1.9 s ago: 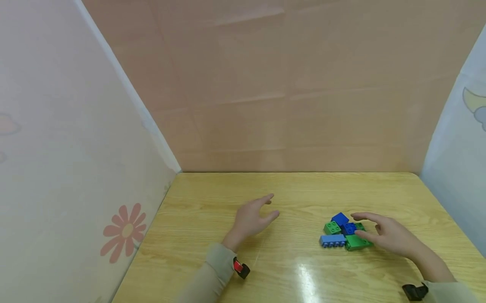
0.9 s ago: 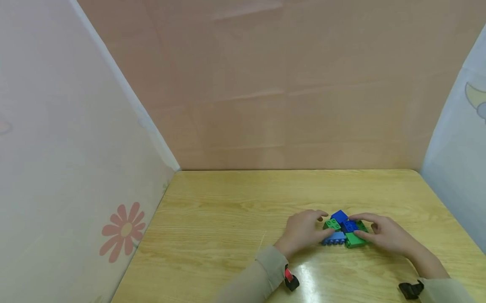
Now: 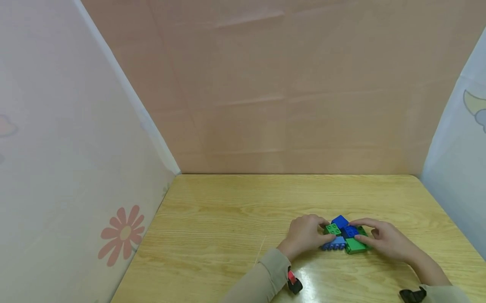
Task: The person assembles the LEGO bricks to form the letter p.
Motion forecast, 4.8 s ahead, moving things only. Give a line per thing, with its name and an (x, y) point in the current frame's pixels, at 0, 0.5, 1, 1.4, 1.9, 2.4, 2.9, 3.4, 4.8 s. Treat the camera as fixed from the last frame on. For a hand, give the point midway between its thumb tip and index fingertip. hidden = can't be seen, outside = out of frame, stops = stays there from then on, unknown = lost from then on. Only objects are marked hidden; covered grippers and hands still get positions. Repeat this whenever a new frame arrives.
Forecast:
small green square brick: (333, 230) (328, 227) (311, 221) (295, 216) (280, 213) (277, 213) stops
dark blue square brick: (349, 231) (352, 229) (353, 225) (347, 219) (334, 211) (316, 206) (296, 205) (284, 206) (278, 206)
left hand: (340, 234) (336, 231) (318, 223) (300, 218) (284, 215) (281, 214) stops
right hand: (358, 233) (362, 229) (364, 225) (356, 218) (342, 211) (323, 207) (302, 205) (289, 206) (283, 206)

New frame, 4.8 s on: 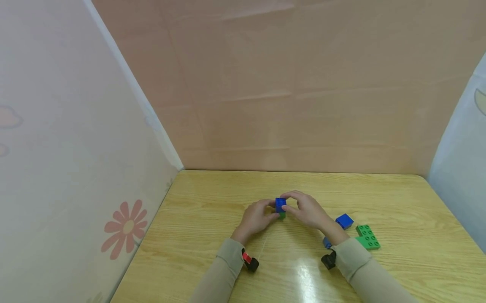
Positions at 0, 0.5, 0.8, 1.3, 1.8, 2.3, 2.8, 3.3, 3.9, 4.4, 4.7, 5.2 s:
long light blue brick: (327, 242) (327, 242) (327, 242) (327, 242) (327, 242) (327, 242) (327, 242) (327, 242) (327, 242) (327, 242) (327, 242) (350, 236)
right hand: (286, 204) (285, 205) (285, 204) (286, 204) (287, 204) (289, 203) (302, 202) (319, 203) (336, 219) (349, 241) stops

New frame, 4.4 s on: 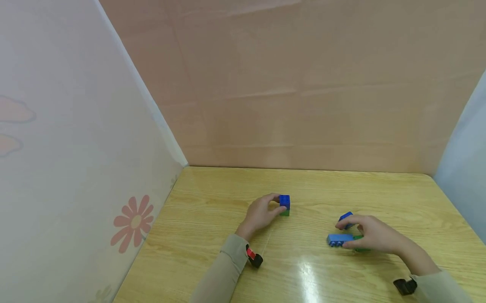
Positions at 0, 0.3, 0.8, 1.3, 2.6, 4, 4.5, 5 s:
long light blue brick: (339, 240) (339, 240) (341, 239) (337, 239) (335, 233) (317, 224) (308, 216) (300, 207)
right hand: (346, 240) (347, 245) (345, 242) (340, 239) (336, 235) (323, 220) (315, 211) (306, 203)

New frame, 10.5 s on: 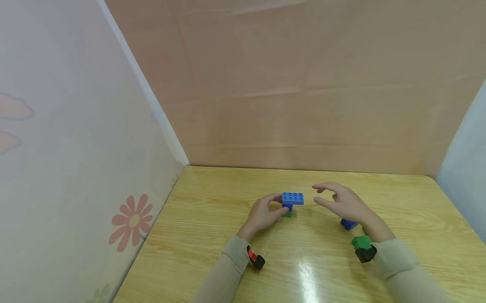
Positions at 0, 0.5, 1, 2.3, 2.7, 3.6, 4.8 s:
dark blue square brick: (349, 224) (349, 224) (349, 224) (355, 202) (354, 192) (334, 180) (301, 175)
right hand: (319, 194) (334, 202) (349, 215) (354, 210) (353, 201) (330, 190) (298, 188)

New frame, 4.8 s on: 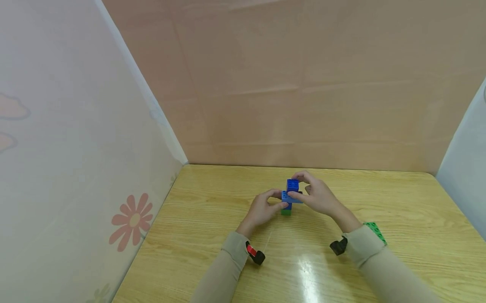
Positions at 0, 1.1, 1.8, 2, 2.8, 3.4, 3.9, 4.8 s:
right hand: (295, 189) (290, 190) (289, 191) (289, 191) (298, 185) (322, 192) (337, 207) (361, 240)

